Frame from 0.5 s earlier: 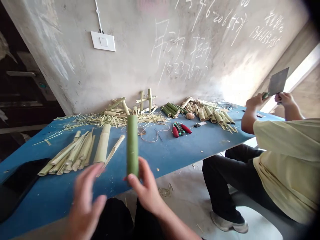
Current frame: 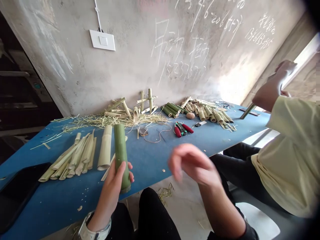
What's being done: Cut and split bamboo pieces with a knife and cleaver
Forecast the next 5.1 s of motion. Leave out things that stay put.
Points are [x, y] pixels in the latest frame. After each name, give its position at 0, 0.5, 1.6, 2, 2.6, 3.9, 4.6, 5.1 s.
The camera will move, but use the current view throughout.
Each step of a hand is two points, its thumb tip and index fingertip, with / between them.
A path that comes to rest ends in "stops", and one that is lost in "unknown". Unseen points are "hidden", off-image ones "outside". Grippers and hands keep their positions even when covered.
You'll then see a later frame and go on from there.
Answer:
green bamboo tube: [122, 157] [128, 155] [125, 159] [124, 151] [123, 142] [110, 167] [117, 148] [118, 134]
red-handled knife: [177, 131] [177, 131] [169, 131] [174, 125] [140, 131] [123, 133] [141, 122] [164, 141]
pale split bamboo strip: [108, 169] [108, 169] [108, 169] [108, 169] [108, 169] [108, 169] [103, 152] [106, 137]
small flat metal blade: [143, 131] [143, 131] [143, 131] [143, 131] hidden [111, 136] [101, 137] hidden
left hand: [128, 161]/[130, 159] [134, 160]/[135, 159] [125, 163]/[130, 164] [122, 164]/[119, 155] [119, 151]/[115, 149] [97, 189]/[94, 183] [110, 163]/[106, 160] [109, 145]/[108, 143]

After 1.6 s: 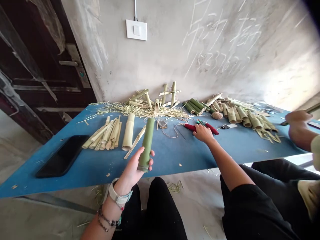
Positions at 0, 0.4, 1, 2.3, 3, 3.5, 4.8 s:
green bamboo tube: [147, 144] [146, 137] [145, 129] [133, 148] [140, 133] [142, 121] [148, 138]
red-handled knife: [190, 127] [198, 122] [161, 122] [144, 121] [163, 114] [185, 136] [159, 145]
pale split bamboo strip: [135, 142] [135, 142] [135, 142] [135, 142] [128, 134] [131, 122] [133, 134]
small flat metal blade: [162, 124] [162, 124] hidden [135, 122] [128, 122] hidden hidden
left hand: [147, 147]/[151, 149] [143, 148]/[141, 140] [141, 137]/[137, 134] [122, 163]/[120, 158] [133, 145]/[130, 141] [133, 129]/[132, 128] [154, 168]/[155, 155]
right hand: [194, 131]/[196, 129] [194, 125]/[197, 128] [159, 126]/[162, 124] [139, 122]/[141, 121] [157, 113]/[157, 112] [180, 133]/[176, 128] [162, 139]/[163, 140]

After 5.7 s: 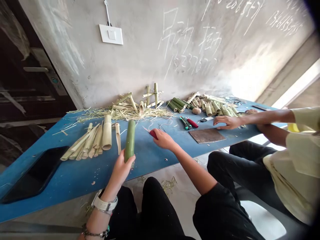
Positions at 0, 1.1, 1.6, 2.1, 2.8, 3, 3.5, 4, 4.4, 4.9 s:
green bamboo tube: [130, 141] [130, 140] [132, 145] [128, 139] [126, 140] [121, 143] [119, 145] [115, 149] [126, 152] [140, 159]
red-handled knife: [153, 134] [141, 143] [154, 122] [140, 146] [140, 144] [139, 137] [134, 152] [133, 152] [148, 128] [152, 125]
left hand: [136, 154]/[133, 150] [134, 157]/[132, 141] [137, 160]/[134, 149] [134, 154]/[132, 143] [132, 157]/[131, 143] [129, 163]/[129, 147] [128, 161]/[128, 152] [128, 171]/[127, 155] [136, 170]/[133, 157] [144, 185]/[142, 163]
right hand: [154, 138]/[152, 133] [138, 145]/[140, 143] [154, 124]/[155, 125] [141, 148]/[138, 144] [138, 150]/[143, 147] [139, 137]/[143, 135] [135, 155]/[139, 152] [136, 148]/[141, 145] [147, 132]/[149, 134] [151, 130]/[154, 130]

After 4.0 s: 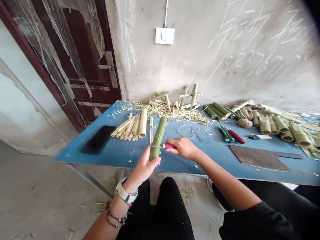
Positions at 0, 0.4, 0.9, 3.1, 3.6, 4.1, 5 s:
green bamboo tube: [158, 139] [166, 144] [180, 155] [188, 97] stops
red-handled knife: [169, 146] [189, 127] [190, 126] [200, 113] stops
pale peeled bamboo tube: [143, 123] [143, 123] [143, 123] [146, 111] [178, 96] [185, 90] [186, 93]
large rusty cleaver: [259, 158] [259, 158] [259, 158] [259, 175] hidden hidden [204, 141]
left hand: [163, 161]/[163, 147] [170, 163]/[168, 150] [177, 179]/[177, 159] [151, 104]/[145, 106] [179, 98]/[177, 91] [187, 94]/[189, 86] [187, 94]/[189, 84]
right hand: [170, 143]/[173, 142] [185, 131]/[186, 134] [186, 130]/[189, 132] [295, 154]/[281, 156] unknown

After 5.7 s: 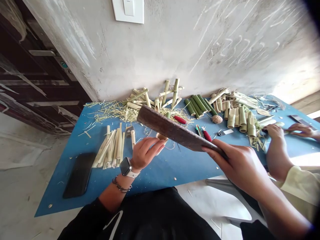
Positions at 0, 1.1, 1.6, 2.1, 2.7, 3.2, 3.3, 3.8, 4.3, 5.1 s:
pale peeled bamboo tube: [161, 139] [161, 145] stops
left hand: [162, 146]/[166, 143] [161, 151]/[158, 147] [159, 149]/[156, 144] [159, 152]/[155, 148] [160, 150]/[155, 147] [159, 149]/[155, 145] [161, 152]/[157, 149] [160, 151]/[158, 148] [161, 153]/[159, 150] [163, 153]/[161, 149]
right hand: [206, 152]/[209, 151] [208, 149]/[209, 146] [213, 148]/[215, 145] [204, 145]/[208, 143] [207, 146]/[204, 139] unknown

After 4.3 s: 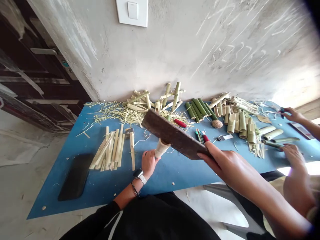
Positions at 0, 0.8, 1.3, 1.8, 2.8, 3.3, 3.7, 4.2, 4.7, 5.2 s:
pale peeled bamboo tube: [162, 148] [162, 148] [168, 150] [168, 150] [170, 147] [177, 145] [181, 142] [174, 148] [174, 141] [165, 143]
large rusty cleaver: [171, 135] [173, 139] [181, 145] [179, 145] [175, 146] [183, 137] [186, 136] [183, 142] [179, 141] [173, 151]
left hand: [161, 156]/[159, 154] [163, 157]/[161, 153] [169, 111]/[174, 122] [162, 114]/[165, 134] [147, 121]/[159, 138] [155, 108]/[162, 126] [155, 110]/[165, 129] [163, 117]/[164, 134] [153, 121]/[160, 134] [158, 136]/[161, 144]
right hand: [202, 157]/[207, 158] [202, 161]/[208, 166] [202, 164]/[209, 168] [203, 164]/[211, 169] [209, 164]/[215, 167] unknown

